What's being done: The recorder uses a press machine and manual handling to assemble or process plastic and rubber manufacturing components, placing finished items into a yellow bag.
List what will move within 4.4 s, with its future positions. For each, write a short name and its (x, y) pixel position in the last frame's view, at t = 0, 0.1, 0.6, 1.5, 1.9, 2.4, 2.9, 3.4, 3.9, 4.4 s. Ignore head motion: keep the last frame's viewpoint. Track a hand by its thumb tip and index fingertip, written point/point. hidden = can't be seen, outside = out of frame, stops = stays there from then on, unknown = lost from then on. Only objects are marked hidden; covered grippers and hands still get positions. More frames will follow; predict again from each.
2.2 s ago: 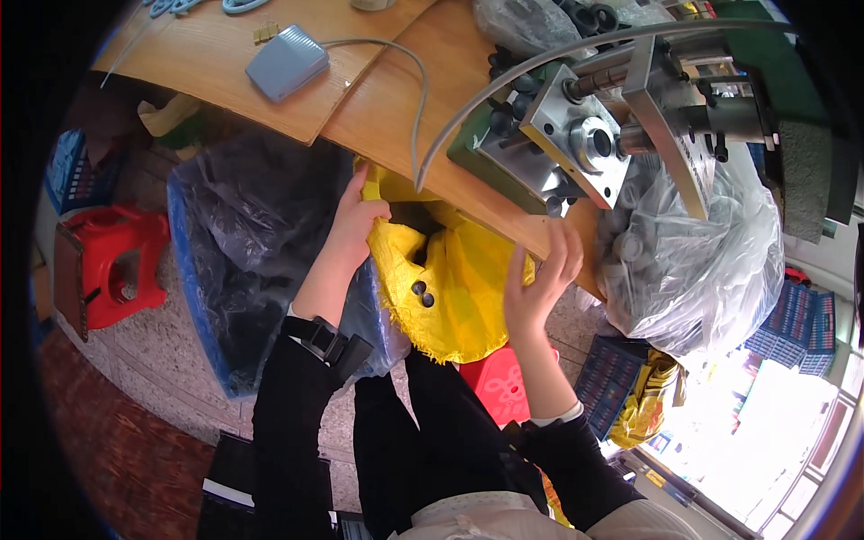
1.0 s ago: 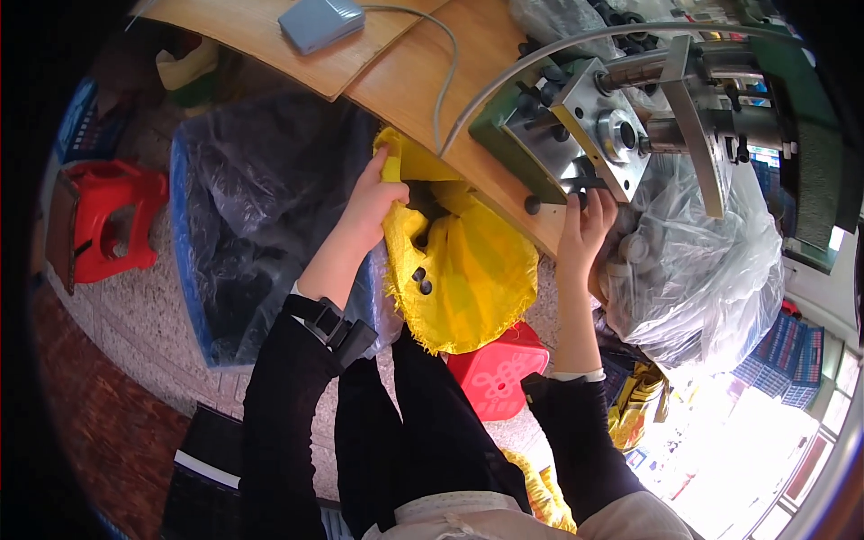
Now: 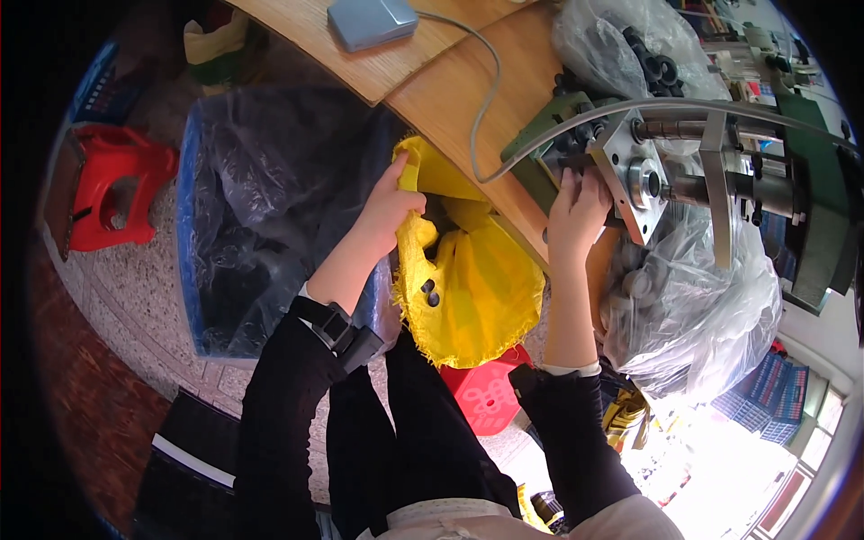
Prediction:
yellow woven bag: (467, 270) (463, 269) (466, 266) (466, 266) (460, 263) (455, 264) (446, 266) (441, 265) (455, 266) (451, 268)
small bunch of black rubber discs: hidden hidden hidden hidden (495, 105) (495, 105) (479, 127) hidden hidden hidden
left hand: (423, 205)/(411, 156) (422, 205)/(410, 154) (425, 201)/(414, 153) (422, 204)/(414, 157) (417, 205)/(410, 158) (410, 210)/(404, 163) (408, 216)/(402, 166) (405, 216)/(398, 167) stops
right hand: (574, 170)/(586, 163) (577, 174)/(579, 164) (574, 172)/(575, 152) (546, 133)/(557, 126) (552, 125)/(563, 124) (519, 110)/(527, 91) (480, 134)/(481, 129) (485, 234)/(475, 205) (546, 125)/(550, 119) (513, 204)/(517, 190)

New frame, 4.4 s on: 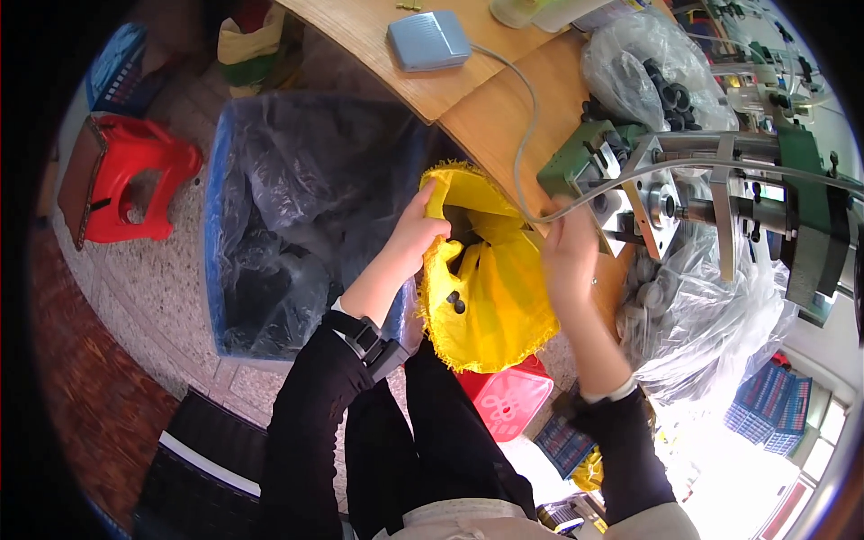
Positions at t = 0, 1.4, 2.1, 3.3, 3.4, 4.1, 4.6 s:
yellow woven bag: (486, 277) (541, 296) stops
large clear bag of gray parts: (702, 308) (702, 308) (702, 301) (713, 303) (712, 302) (710, 284) (712, 282)
left hand: (446, 233)/(435, 187) (470, 337)/(462, 317) (640, 271)/(625, 254) (678, 292)/(677, 255) (675, 294)/(675, 257) (699, 287)/(691, 263) (709, 281)/(706, 249)
right hand: (547, 220)/(550, 208) (632, 396)/(610, 384) (639, 357)/(630, 340) (645, 353)/(637, 336) (644, 353)/(637, 337) (678, 340)/(673, 323) (678, 335)/(670, 319)

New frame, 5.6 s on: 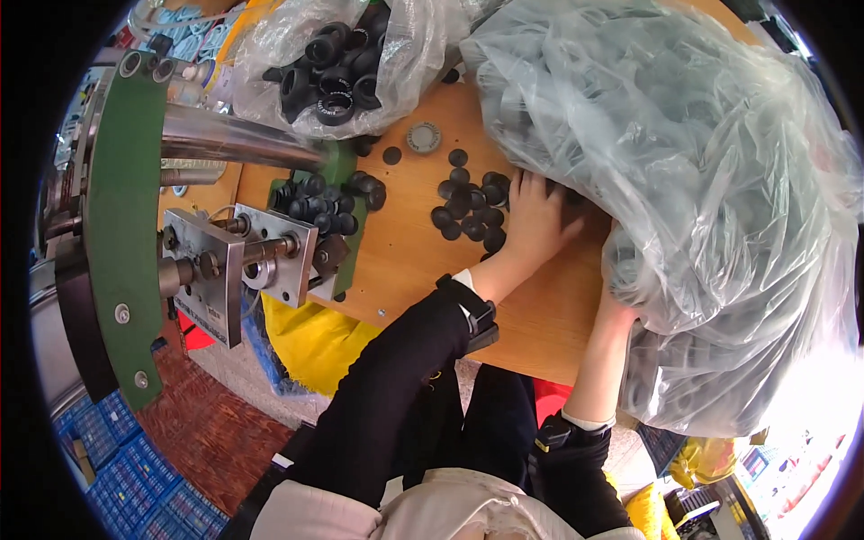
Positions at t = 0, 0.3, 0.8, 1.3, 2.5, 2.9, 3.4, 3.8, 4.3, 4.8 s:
large clear bag of gray parts: (675, 189) (675, 186) (702, 181) (677, 166) (653, 171) (629, 189) (656, 187) (692, 52) stops
open clear bag of black parts: (344, 61) (344, 61) (344, 61) (344, 61) (344, 61) (344, 61) (344, 61) (344, 61) (344, 61) (357, 40)
round gray plastic cap: (424, 138) (424, 138) (424, 138) (424, 138) (424, 138) (424, 138) (410, 128) (394, 117) (359, 18) hidden
left hand: (578, 212)/(566, 183) (559, 213)/(561, 199) (583, 172)/(596, 148) (569, 227)/(588, 206) (470, 205)/(478, 185) (436, 253)/(427, 224) (444, 140)/(409, 121) (423, 108)/(380, 103) (369, 48)/(328, 39) (342, 114)/(350, 123)
right hand: (662, 247)/(640, 206) (660, 244)/(642, 207) (698, 238)/(677, 191) (681, 245)/(678, 205) (643, 260)/(627, 232) (611, 289)/(594, 264) (589, 311)/(569, 284) (538, 358)/(536, 321) (556, 330)/(546, 296) (352, 59)/(341, 36)

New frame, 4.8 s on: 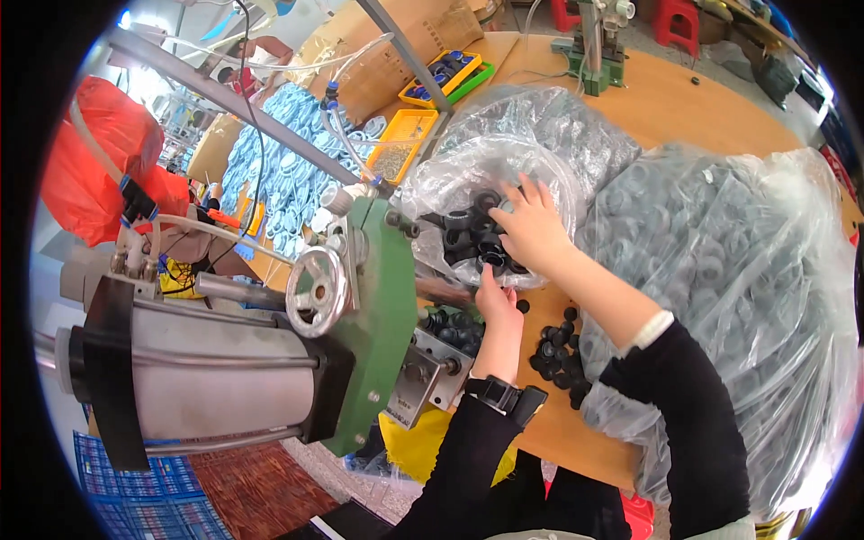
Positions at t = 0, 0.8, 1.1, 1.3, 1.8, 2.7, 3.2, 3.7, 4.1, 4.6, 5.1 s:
open clear bag of black parts: (497, 196) (504, 153) (508, 156) (511, 161) (526, 87) (513, 151) (505, 177) stops
left hand: (490, 266)/(493, 272) (523, 176)/(499, 159) (540, 178)/(528, 162) (561, 188)/(542, 173) (540, 289)/(536, 284) (492, 187)/(488, 184) (540, 406)/(543, 390) (483, 459)/(485, 447) (474, 470)/(476, 461) (468, 479)/(470, 469) (444, 429)/(427, 414)
right hand: (511, 234)/(504, 213) (519, 57)/(519, 54) (482, 193)/(507, 169) (493, 166)/(495, 163) (486, 52)/(492, 51) (568, 247)/(550, 204) (548, 248)/(539, 223) (504, 307)/(501, 287) (502, 335)/(486, 326) (490, 338)/(473, 333) (436, 338)/(415, 330)

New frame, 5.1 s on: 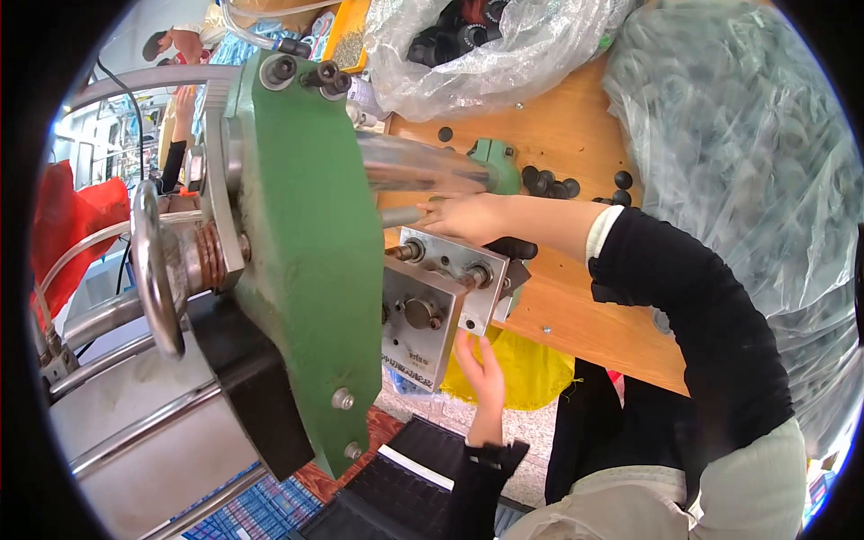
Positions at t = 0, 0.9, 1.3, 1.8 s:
right hand: (452, 235)/(424, 232) (505, 240)/(486, 235) (525, 226)/(504, 214) (512, 234)/(495, 216)

